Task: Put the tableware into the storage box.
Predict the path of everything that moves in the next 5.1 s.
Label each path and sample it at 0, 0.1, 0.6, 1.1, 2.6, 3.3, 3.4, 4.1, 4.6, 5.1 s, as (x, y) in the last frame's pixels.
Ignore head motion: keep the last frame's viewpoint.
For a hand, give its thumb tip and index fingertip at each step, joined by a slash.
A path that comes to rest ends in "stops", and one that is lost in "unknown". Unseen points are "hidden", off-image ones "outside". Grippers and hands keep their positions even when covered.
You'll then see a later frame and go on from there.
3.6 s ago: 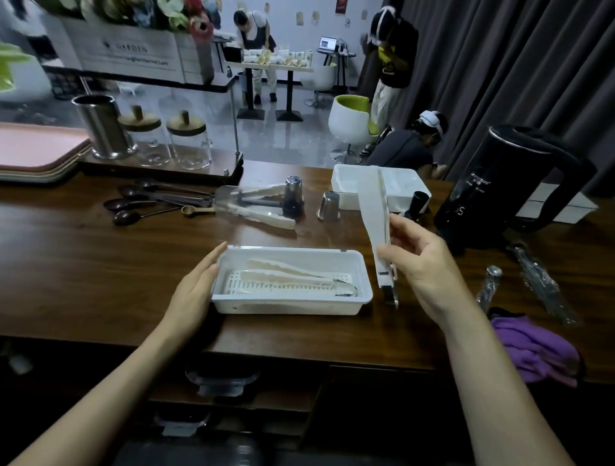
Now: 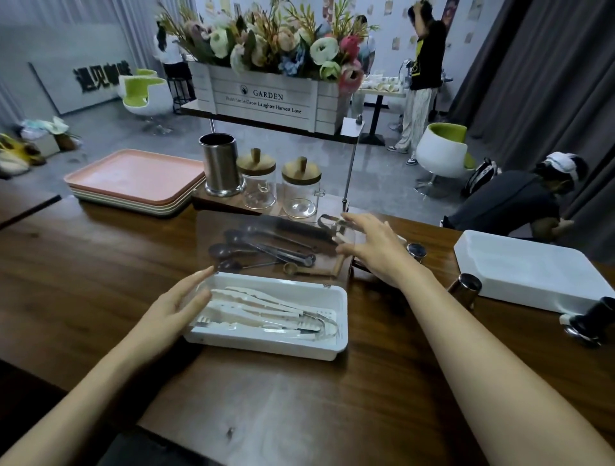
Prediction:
white tongs: (354, 233) (357, 221) (355, 218) (340, 299) (343, 334) (343, 334) (343, 334) (344, 330) (376, 313) hidden
white storage box with clear lid: (269, 317) (270, 318) (315, 328) (343, 346) (345, 338) (346, 336) (346, 337) (350, 336) (377, 319) (425, 202)
left hand: (213, 288)/(217, 265) (212, 292)/(217, 266) (252, 301)/(259, 276) (269, 308)/(287, 292) (277, 300)/(289, 283) (277, 238)/(293, 235) (271, 241)/(285, 243) (276, 325)/(285, 297) (328, 335)/(315, 276) (401, 201)/(376, 177)
right hand: (335, 247)/(343, 212) (339, 232)/(350, 198) (335, 234)/(346, 182) (315, 309)/(318, 275) (414, 348)/(407, 335) (463, 280)/(447, 269) (473, 280)/(448, 281) (415, 364)/(429, 334) (446, 365)/(473, 314) (478, 213)/(496, 191)

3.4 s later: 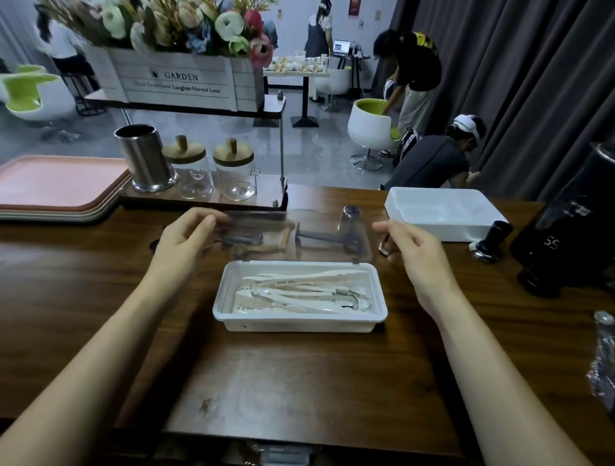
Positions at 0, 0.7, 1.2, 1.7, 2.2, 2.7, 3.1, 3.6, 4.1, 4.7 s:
white tongs: (298, 293) (297, 290) (320, 267) hidden hidden hidden hidden hidden hidden hidden
white storage box with clear lid: (300, 296) (306, 296) (320, 276) (346, 169) (337, 192) (333, 200) (334, 198) (329, 197) stops
left hand: (212, 220)/(226, 220) (232, 298)/(235, 271) (278, 289)/(260, 245) (328, 166)/(304, 149) (313, 186)/(300, 173) (306, 196)/(295, 187) (305, 196)/(289, 176) (371, 225)/(359, 192) (577, 293)/(528, 247) outside/(579, 181)
right hand: (392, 220)/(374, 226) (359, 302)/(367, 275) (380, 292)/(398, 250) (394, 168)/(407, 148) (372, 187)/(385, 175) (365, 196)/(378, 186) (374, 191)/(382, 178) (444, 230)/(448, 216) (604, 291)/(604, 272) outside

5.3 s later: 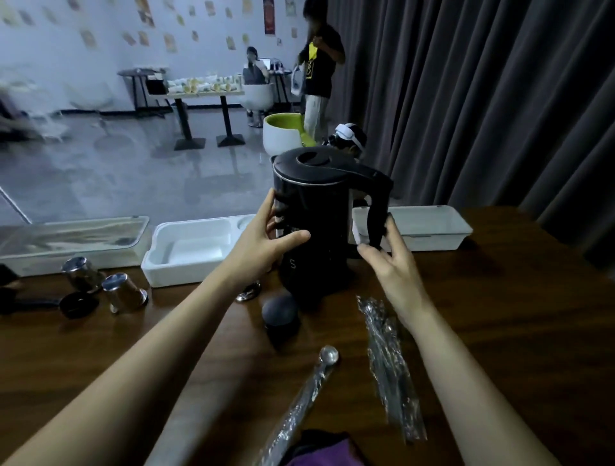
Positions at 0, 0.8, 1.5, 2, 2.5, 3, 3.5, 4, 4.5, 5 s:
black electric kettle: (315, 219) (304, 193) stops
white storage box with clear lid: (415, 228) (415, 228) (419, 227) (422, 250) (400, 286) (374, 357) (376, 355) (379, 347) (366, 352) (376, 352)
left hand: (304, 235)/(282, 185) (306, 224)/(277, 172) (385, 242)/(361, 222) (376, 292)/(357, 250) (367, 346)/(366, 308) (335, 358)/(335, 319) (324, 384)/(320, 340) (361, 365)/(353, 331) (359, 370)/(344, 321) (373, 373)/(356, 317)
right hand: (356, 243)/(380, 210) (349, 209)/(361, 173) (430, 246)/(422, 227) (424, 280)/(423, 257) (406, 310)/(412, 280) (353, 407)/(374, 351) (363, 423)/(363, 364) (370, 406)/(367, 360) (365, 404)/(355, 367) (389, 420)/(381, 375)

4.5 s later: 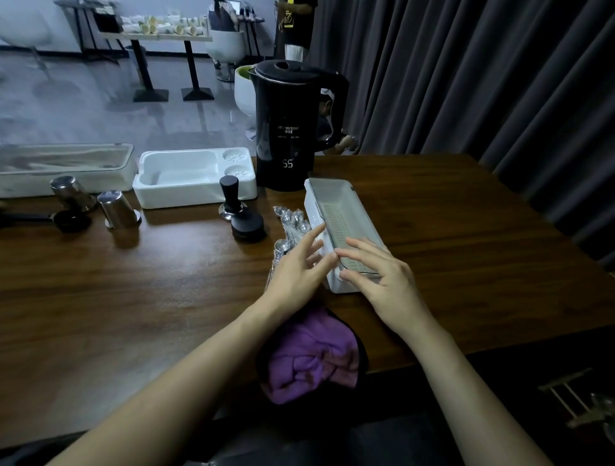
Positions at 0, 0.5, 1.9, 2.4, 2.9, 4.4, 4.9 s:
white storage box with clear lid: (344, 232) (352, 233) (368, 229) (375, 227) (378, 226) (367, 230) (369, 232)
plastic-wrapped long metal spoon: (275, 264) (275, 264) (301, 242) (364, 228) (368, 238) (356, 243) (356, 243)
left hand: (338, 252)/(325, 222) (348, 255)/(335, 217) (304, 223)/(293, 202) (362, 214)/(351, 194) (359, 203)/(358, 201) (280, 239)/(294, 226) (286, 235)/(293, 228)
right hand: (342, 274)/(335, 247) (359, 285)/(354, 252) (374, 266)/(416, 227) (378, 269)/(411, 233) (378, 265)/(418, 226) (373, 268)/(403, 231) (371, 270)/(401, 232)

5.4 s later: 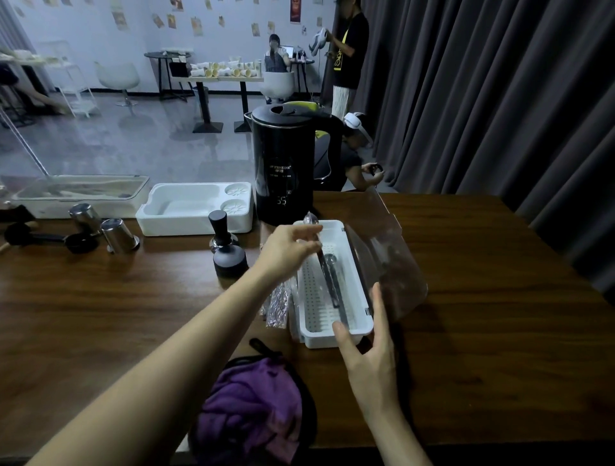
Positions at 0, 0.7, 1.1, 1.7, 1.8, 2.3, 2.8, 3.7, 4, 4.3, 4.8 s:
white storage box with clear lid: (332, 282) (329, 281) (329, 281) (329, 281) (329, 282) (325, 280) (318, 278) (324, 278) stops
plastic-wrapped long metal spoon: (323, 261) (322, 287) stops
plastic-wrapped long metal spoon: hidden hidden (270, 284) (276, 261) (284, 261) (295, 259) (312, 265) (315, 267) (313, 276) (311, 279) (317, 278)
left hand: (321, 243)/(322, 226) (334, 255)/(320, 224) (276, 276)/(275, 260) (286, 249)/(276, 230) (293, 250)/(283, 229) (304, 250)/(291, 226) (314, 251)/(312, 233) (316, 262)/(316, 243) (308, 266)/(308, 263) (303, 262)/(305, 259) (325, 278)/(322, 252)

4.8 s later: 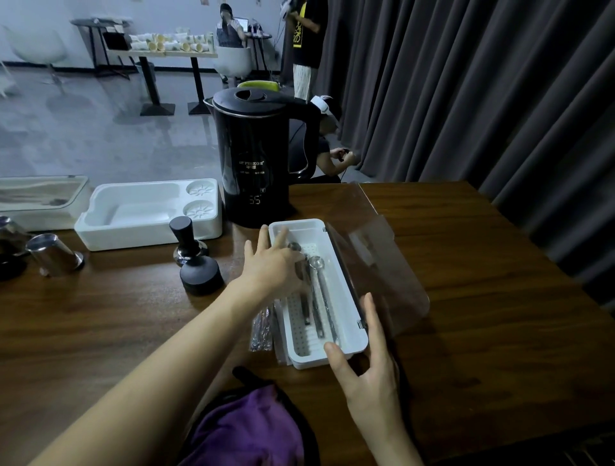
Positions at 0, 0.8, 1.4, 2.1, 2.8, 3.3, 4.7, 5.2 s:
plastic-wrapped long metal spoon: (302, 285) (287, 289) stops
plastic-wrapped long metal spoon: hidden (258, 304) (259, 304) (250, 301) (243, 312) (242, 284) (321, 290) (311, 289)
left hand: (311, 285)/(305, 255) (279, 297)/(269, 267) (261, 286)/(260, 264) (260, 292)/(261, 261) (241, 287)/(252, 271) (251, 283)/(248, 251) (322, 285)/(319, 257) (257, 261)/(271, 243)

